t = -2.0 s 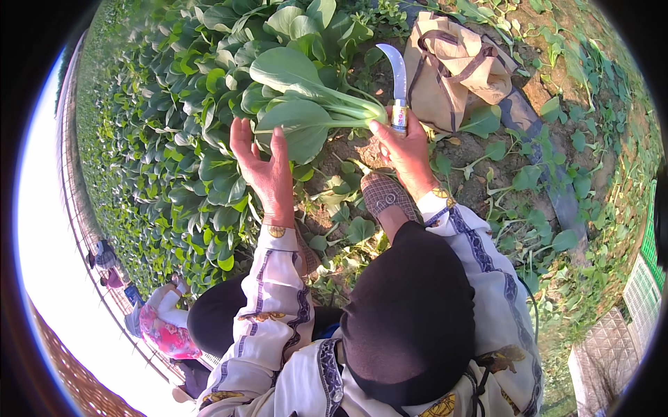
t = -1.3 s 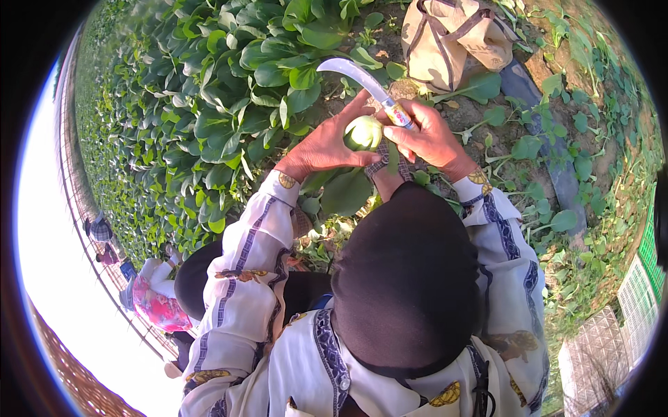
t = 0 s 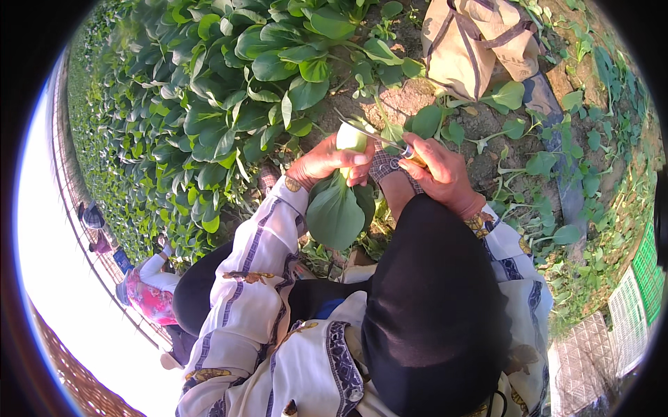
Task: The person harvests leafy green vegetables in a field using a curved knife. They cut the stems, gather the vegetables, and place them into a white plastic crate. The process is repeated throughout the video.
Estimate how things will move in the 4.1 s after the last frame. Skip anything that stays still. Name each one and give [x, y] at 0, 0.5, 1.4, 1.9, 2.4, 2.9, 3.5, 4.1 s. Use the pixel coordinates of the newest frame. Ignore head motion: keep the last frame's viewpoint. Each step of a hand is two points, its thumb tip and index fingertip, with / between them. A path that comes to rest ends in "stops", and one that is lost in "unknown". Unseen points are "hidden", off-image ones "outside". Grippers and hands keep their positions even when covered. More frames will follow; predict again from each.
curved knife: [388, 143] [420, 80] [383, 41] [379, 40] [379, 49] [427, 45] [388, 40] [367, 59]
bunch of bok choy: [342, 179] [354, 111] [296, 53] [297, 57] [294, 56] [326, 120] [314, 68] [290, 82]
left hand: [368, 161]/[366, 164] [396, 110]/[385, 96] [332, 56]/[335, 28] [332, 58]/[336, 29] [334, 53]/[334, 29] [369, 136]/[371, 84] [355, 73]/[351, 50] [325, 82]/[320, 55]
right hand: [402, 164]/[405, 138] [423, 113]/[429, 100] [383, 63]/[389, 53] [378, 63]/[387, 43] [380, 67]/[385, 48] [405, 77]/[405, 76] [394, 63]/[398, 45] [369, 80]/[372, 60]

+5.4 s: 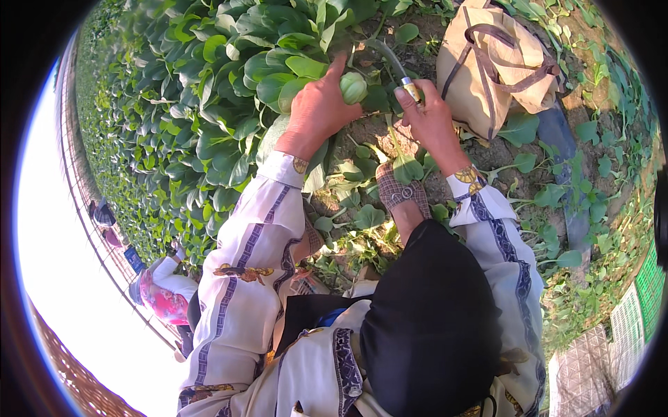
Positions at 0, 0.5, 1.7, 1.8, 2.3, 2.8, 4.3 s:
curved knife: [399, 69] [359, 90] [372, 104] [368, 103] [372, 58] [353, 58] [394, 94]
bunch of bok choy: [318, 115] [296, 133] [357, 186] [354, 184] [289, 96] [288, 102] [378, 185]
left hand: [353, 109]/[335, 64] [322, 125]/[303, 93] [369, 155]/[386, 151] [374, 157]/[379, 144] [317, 87]/[299, 35] [318, 91]/[293, 48] [366, 154]/[366, 143]
right hand: [393, 98]/[404, 92] [366, 109]/[372, 95] [374, 144]/[371, 141] [377, 132]/[375, 129] [370, 77]/[375, 67] [352, 76]/[355, 65] [380, 127]/[387, 132]

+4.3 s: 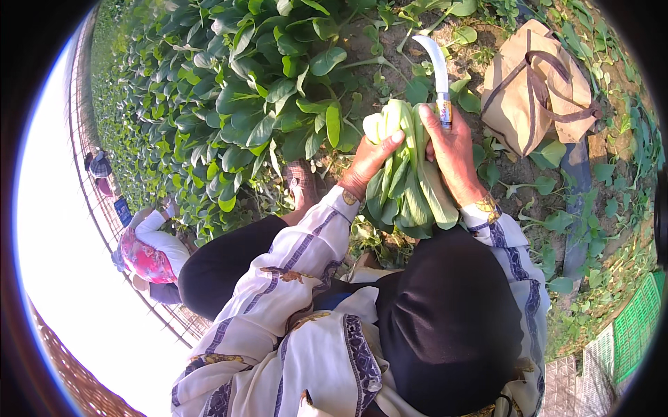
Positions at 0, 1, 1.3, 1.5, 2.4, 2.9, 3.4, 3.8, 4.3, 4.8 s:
curved knife: [441, 81] [362, 113] [369, 115] [397, 86] [495, 61] [387, 106] [409, 117] [396, 106] [194, 80] [192, 241]
bunch of bok choy: [405, 167] [320, 176] [322, 176] [328, 189] [349, 178] [375, 182] [394, 193] [390, 172] [315, 183] [275, 274]
left hand: [399, 133]/[397, 123] [328, 152]/[306, 129] [328, 151]/[311, 129] [328, 164]/[324, 131] [346, 144]/[352, 123] [374, 154]/[364, 124] [392, 174]/[369, 134] [390, 170]/[371, 119] [288, 240]/[215, 176] [262, 314]/[222, 259]
right hand: [422, 109]/[425, 117] [371, 133]/[370, 124] [379, 131]/[376, 120] [393, 117]/[394, 99] [475, 88]/[468, 95] [392, 137]/[406, 143] [411, 155]/[423, 154] [406, 139]/[415, 125] [257, 129]/[268, 84] [219, 263]/[233, 228]

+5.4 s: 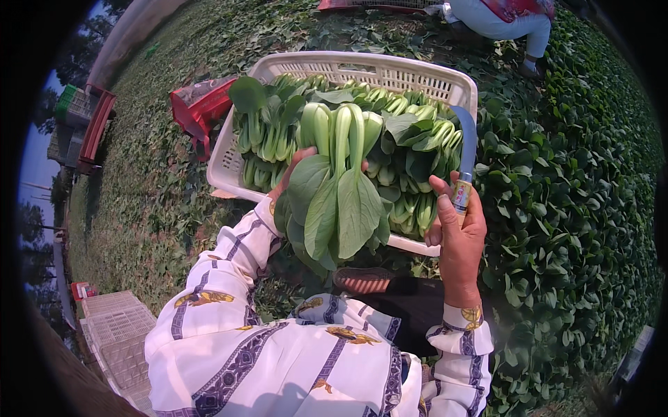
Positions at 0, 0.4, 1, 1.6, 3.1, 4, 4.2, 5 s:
curved knife: [467, 165] [403, 184] [408, 181] [495, 158] [507, 356] [500, 378] [489, 378] [491, 383]
bunch of bok choy: [334, 177] [279, 111] [299, 114] [319, 79] hidden hidden hidden hidden
small bok choy plant: hidden hidden hidden hidden [536, 339] [515, 359] [501, 361] [522, 370]
left hand: [301, 146]/[349, 141] [303, 96]/[276, 65] [315, 102]/[311, 83] [319, 65]/[322, 54] [525, 337]/[526, 339] [500, 357]/[500, 359] [493, 363]/[505, 366] [509, 376]/[510, 379]
right hand: [444, 200]/[448, 180] [396, 220]/[412, 193] [397, 221]/[414, 195] [481, 196]/[500, 177] [501, 353]/[503, 357] [496, 373]/[495, 367] [487, 370]/[483, 367] [485, 381]/[483, 378]

